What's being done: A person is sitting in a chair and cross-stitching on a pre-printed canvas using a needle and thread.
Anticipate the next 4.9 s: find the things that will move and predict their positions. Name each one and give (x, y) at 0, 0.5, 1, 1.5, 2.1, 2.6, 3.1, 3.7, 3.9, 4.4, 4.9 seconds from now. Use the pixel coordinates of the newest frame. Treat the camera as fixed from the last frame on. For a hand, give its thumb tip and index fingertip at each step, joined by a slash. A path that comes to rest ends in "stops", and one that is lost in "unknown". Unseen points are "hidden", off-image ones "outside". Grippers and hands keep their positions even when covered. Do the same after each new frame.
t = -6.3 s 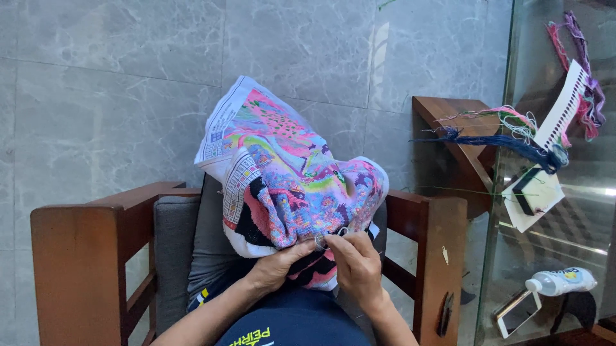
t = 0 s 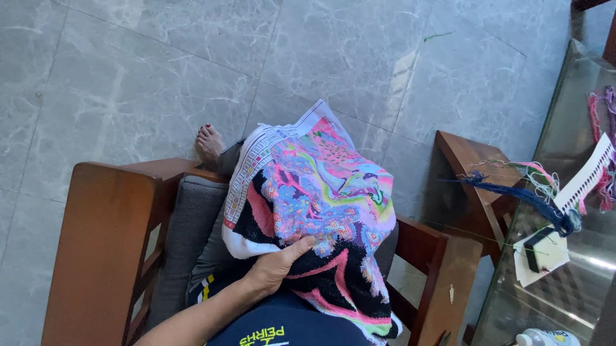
colorful pre-printed cross-stitch canvas: (316, 211) (319, 213) (321, 215) (318, 207) (320, 208) (321, 203) (322, 203) stops
left hand: (313, 236)/(310, 221) (318, 242)/(326, 236) (321, 247)/(326, 241) (319, 245)/(320, 246) (321, 250)/(321, 238) (324, 250)/(324, 246) (325, 249)/(324, 236) (320, 246)/(325, 244) (320, 246)/(322, 243) (320, 246)/(321, 245) (326, 256)/(326, 251)

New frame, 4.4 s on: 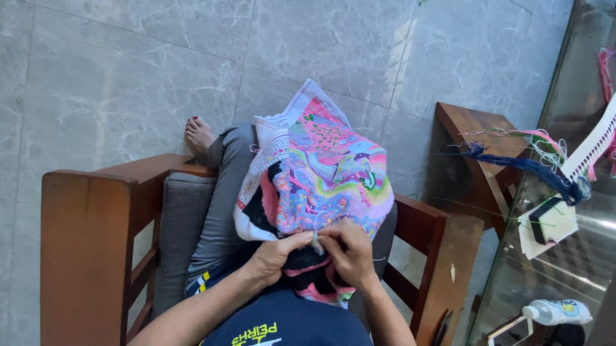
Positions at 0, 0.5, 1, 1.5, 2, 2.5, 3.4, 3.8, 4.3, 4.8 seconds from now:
needle with pale thread: (317, 234) (325, 235) (328, 253) (331, 273) (324, 242) (324, 241) (322, 234) (321, 232) (322, 242) (299, 272)
left hand: (311, 234)/(314, 233) (318, 244)/(319, 239) (323, 249)/(322, 246) (316, 250)/(325, 245) (318, 252)/(326, 241) (319, 251)/(326, 238) (316, 235)/(312, 217) (317, 233)/(313, 214) (324, 248)/(334, 237) (323, 254)/(323, 251)
right hand: (321, 236)/(320, 235) (328, 235)/(327, 236) (321, 248)/(314, 250) (357, 309)/(350, 296) (336, 245)/(329, 236) (336, 245)/(328, 238) (328, 233)/(326, 234) (327, 233)/(324, 230) (326, 246)/(326, 234) (298, 319)/(284, 316)

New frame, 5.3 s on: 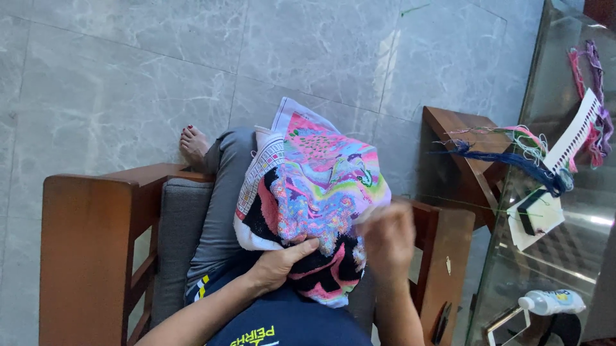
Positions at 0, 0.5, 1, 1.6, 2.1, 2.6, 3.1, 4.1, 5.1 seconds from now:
needle with pale thread: (357, 222) (325, 236) (324, 235) (323, 234) (322, 233) (328, 236) (330, 251) (335, 281) (326, 237)
left hand: (317, 239)/(315, 226) (317, 235)/(315, 218) (318, 237)/(315, 223) (314, 236)/(318, 231) (315, 239)/(319, 234) (326, 244)/(331, 237) (324, 250)/(327, 247) (319, 244)/(319, 235) (320, 247)/(323, 237)
right hand: (381, 220)/(376, 222) (336, 240)/(330, 230) (333, 238)/(329, 230) (328, 236)/(327, 232) (325, 235)/(326, 236) (334, 238)/(332, 231) (319, 261)/(310, 260) (348, 299)/(333, 298) (335, 243)/(330, 235)

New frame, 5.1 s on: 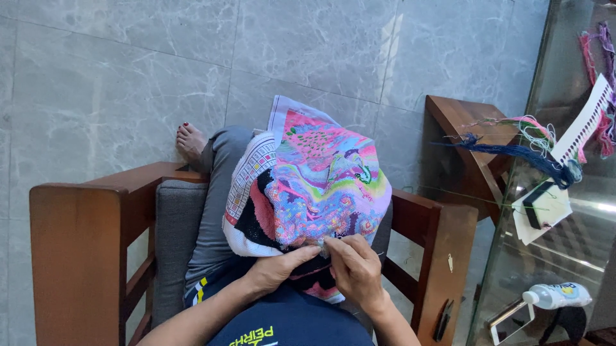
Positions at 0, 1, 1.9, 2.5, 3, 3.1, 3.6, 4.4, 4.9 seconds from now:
needle with pale thread: (323, 240) (323, 241) (320, 236) (321, 237) (320, 237) (320, 237) (310, 251) (293, 276) (308, 258)
left hand: (318, 249)/(322, 239) (319, 247)/(318, 237) (314, 238)/(312, 214) (315, 239)/(309, 214) (314, 240)/(314, 219) (314, 240)/(314, 218) (320, 254)/(329, 242) (317, 251)/(322, 244) (315, 243)/(314, 224)
right hand: (333, 247)/(327, 238) (336, 243)/(326, 240) (328, 236)/(321, 233) (330, 235)/(324, 234) (332, 234)/(321, 234) (331, 234)/(321, 234) (325, 246)/(321, 241) (303, 320)/(290, 316) (362, 233)/(355, 231)

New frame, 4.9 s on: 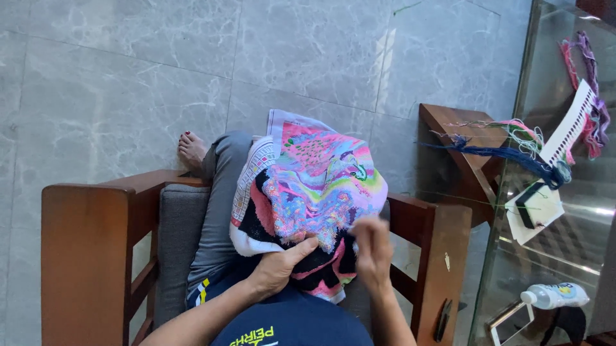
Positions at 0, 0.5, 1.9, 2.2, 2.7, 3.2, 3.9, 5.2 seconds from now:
needle with pale thread: (310, 252) (323, 237) (318, 235) (322, 234) hidden hidden (305, 276) (322, 240)
left hand: (317, 239)/(315, 222) (318, 239)/(321, 224) (314, 237)/(317, 233) (316, 237)/(319, 226) (322, 246)/(325, 239) (323, 247)/(326, 244) (319, 246)/(316, 240) (320, 248)/(325, 241)
right hand: (361, 228)/(354, 226) (335, 243)/(329, 232) (327, 236)/(322, 234) (325, 236)/(325, 232) (329, 243)/(318, 239) (317, 249)/(314, 235) (310, 310)/(307, 315) (331, 245)/(328, 236)

